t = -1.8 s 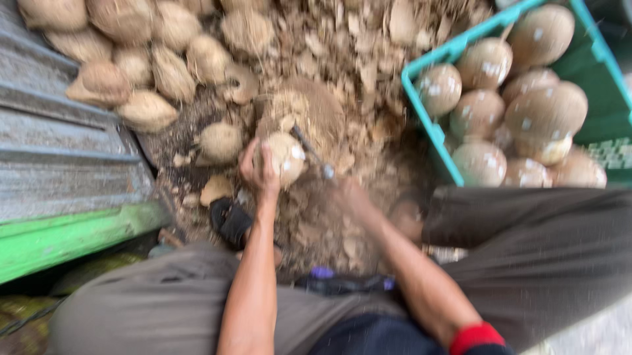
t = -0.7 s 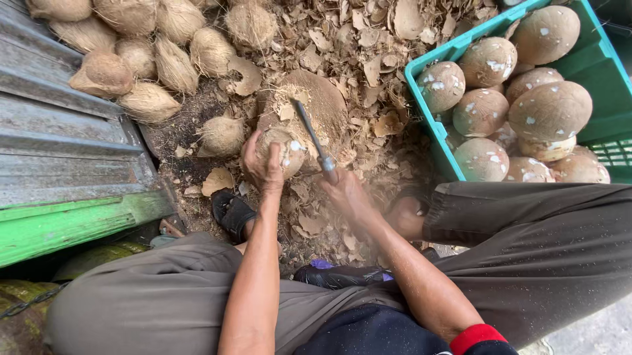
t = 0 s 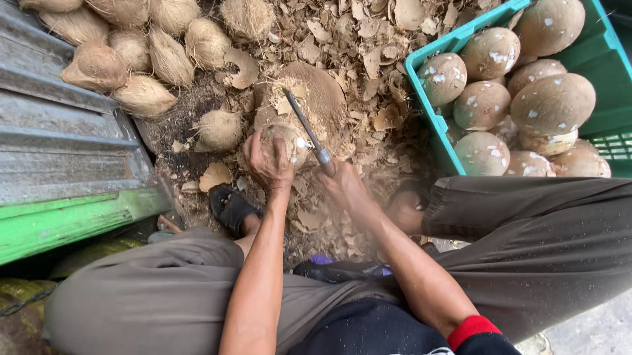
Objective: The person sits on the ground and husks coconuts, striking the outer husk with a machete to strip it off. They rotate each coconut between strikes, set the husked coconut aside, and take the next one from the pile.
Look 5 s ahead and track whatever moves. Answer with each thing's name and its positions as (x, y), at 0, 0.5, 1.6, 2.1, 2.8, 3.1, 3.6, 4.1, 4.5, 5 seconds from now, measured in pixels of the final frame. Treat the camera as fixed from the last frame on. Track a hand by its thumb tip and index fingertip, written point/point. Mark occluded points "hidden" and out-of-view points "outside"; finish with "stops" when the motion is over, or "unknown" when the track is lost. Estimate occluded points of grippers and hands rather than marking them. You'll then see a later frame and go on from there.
machete with grey handle: (310, 133) (318, 122) (308, 136) (303, 143) (312, 137) (311, 136) (301, 140) (315, 139) (321, 139) (320, 135)
left hand: (277, 137)/(262, 129) (279, 136)/(261, 126) (274, 126)/(261, 119) (258, 139)/(251, 132) (257, 133)/(242, 141) (264, 128)/(254, 130) (251, 131)/(251, 135) (257, 133)/(249, 129) (266, 123)/(250, 124) (262, 122)/(251, 125)
right hand: (324, 172)/(322, 181) (325, 173)/(320, 179) (316, 174)/(318, 185) (311, 177)/(307, 178) (325, 176)/(329, 186) (324, 171)/(327, 177) (325, 170)/(323, 175) (326, 169)/(327, 177) (325, 173)/(325, 180) (323, 168)/(331, 174)

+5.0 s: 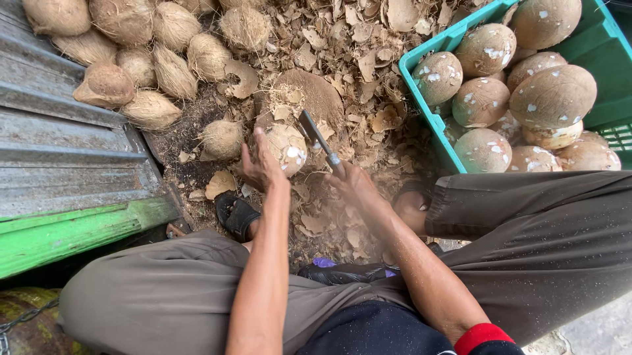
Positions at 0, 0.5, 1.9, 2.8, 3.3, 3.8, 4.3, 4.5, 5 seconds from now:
machete with grey handle: (322, 142) (314, 141) (327, 137) (303, 143) (313, 133) (324, 123) (319, 137) (325, 138) (312, 132)
left hand: (265, 132)/(255, 136) (267, 119)/(259, 119) (270, 122)/(258, 130) (263, 124)/(269, 135) (263, 125)/(268, 138) (260, 123)/(268, 138) (253, 135)/(263, 144) (257, 136)/(264, 147) (260, 134)/(270, 142)
right hand: (326, 175)/(335, 181) (320, 178)/(325, 192) (319, 168)/(321, 181) (320, 172)/(318, 178) (324, 170)/(322, 175) (317, 164)/(330, 180) (327, 174)/(329, 170) (332, 172)/(342, 175) (322, 177)/(326, 182)

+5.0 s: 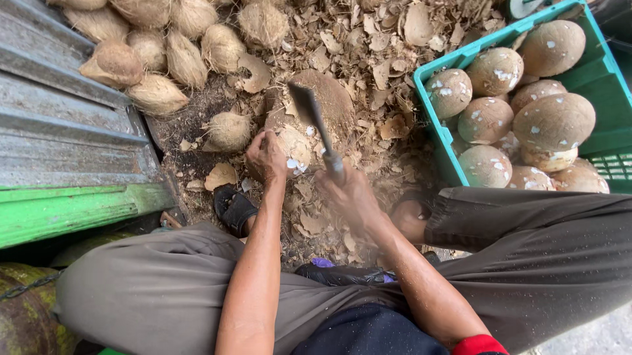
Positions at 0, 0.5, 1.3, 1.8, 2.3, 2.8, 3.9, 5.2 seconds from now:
machete with grey handle: (320, 131) (329, 133) (317, 142) (314, 144) (329, 136) (316, 146) (323, 145) (341, 124)
left hand: (264, 130)/(272, 139) (270, 131)/(270, 136) (260, 133)/(266, 148) (276, 135)/(271, 134) (274, 134)/(276, 136) (271, 130)/(277, 131) (261, 130)/(263, 130) (272, 134)/(274, 139)

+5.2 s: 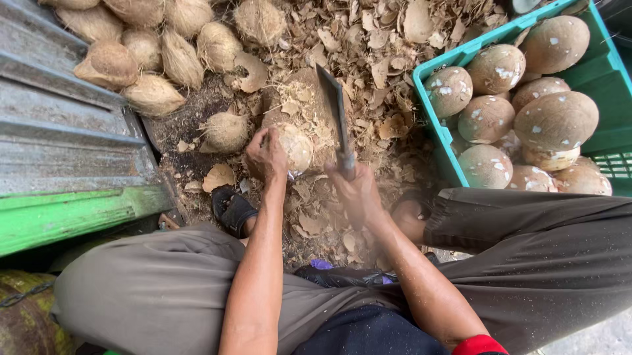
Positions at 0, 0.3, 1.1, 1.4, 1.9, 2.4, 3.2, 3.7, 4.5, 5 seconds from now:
partly shelled coconut: (287, 149) (287, 148) (283, 150) (287, 153) (289, 155) (286, 149) (283, 156) (273, 148) (282, 152) (269, 148)
machete with grey handle: (341, 123) (326, 136) (318, 142) (312, 149) (315, 142) (317, 147) (315, 148) (309, 148) (332, 122) (324, 143)
left hand: (271, 132)/(273, 138) (268, 128)/(270, 132) (268, 127)/(270, 132) (272, 133)/(273, 136) (276, 144)/(261, 144) (282, 138)/(263, 128) (273, 145)/(260, 128) (276, 133)/(256, 129) (271, 140)/(261, 134) (253, 133)/(253, 132)
right hand: (327, 169)/(336, 189) (327, 180)/(331, 187) (322, 175)/(318, 179) (323, 185)/(325, 195) (325, 179)/(324, 190) (322, 186)/(324, 197) (329, 193)/(329, 201) (317, 187)/(322, 198) (324, 170)/(327, 182) (326, 180)/(331, 187)

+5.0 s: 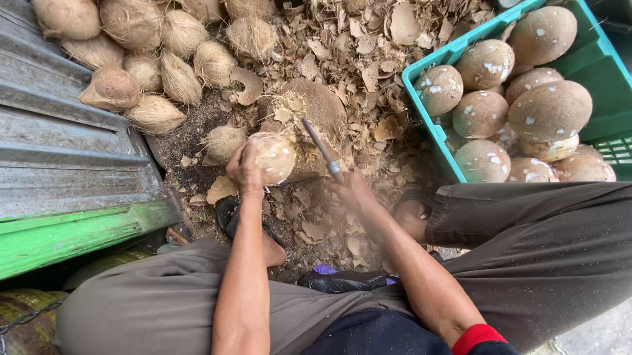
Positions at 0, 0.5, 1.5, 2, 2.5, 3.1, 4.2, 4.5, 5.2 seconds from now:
partly shelled coconut: (270, 159) (277, 164) (274, 166) (282, 157) (287, 156) (289, 153) (285, 160) stops
machete with grey handle: (323, 150) (301, 154) (311, 162) (327, 127) (330, 141) (319, 141) (320, 142) (315, 148) (324, 150)
left hand: (252, 145)/(253, 145) (259, 153)/(260, 157) (256, 143)/(254, 140) (263, 132)/(258, 142) (262, 131)/(257, 135) (269, 126)/(266, 144) (268, 137)/(272, 151) (267, 134)/(267, 138) (272, 135)/(276, 147)
right hand: (327, 187)/(333, 193) (320, 192)/(319, 198) (329, 193)/(336, 202) (327, 172)/(326, 176) (325, 180)/(332, 198) (323, 183)/(323, 194) (323, 179)/(334, 195) (323, 187)/(330, 200) (328, 188)/(331, 194)

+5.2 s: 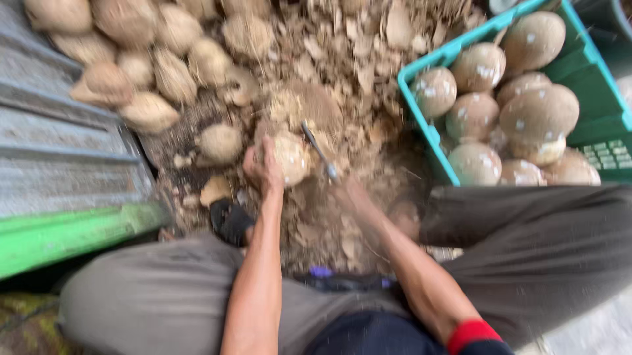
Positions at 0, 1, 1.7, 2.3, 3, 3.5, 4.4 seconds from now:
partly shelled coconut: (283, 159) (276, 162) (281, 161) (271, 163) (274, 158) stops
machete with grey handle: (319, 150) (318, 144) (308, 153) (306, 155) (312, 148) (308, 157) (310, 136)
left hand: (266, 135)/(270, 147) (263, 141)/(261, 145) (267, 143)/(265, 148) (277, 143)/(247, 138) (268, 146)/(255, 142) (261, 150)/(251, 145) (267, 147)/(256, 146)
right hand: (322, 188)/(325, 194) (321, 190)/(331, 188) (321, 192)/(322, 196) (312, 190)/(320, 198) (315, 180)/(313, 187) (322, 193)/(320, 200) (308, 177)/(316, 191)

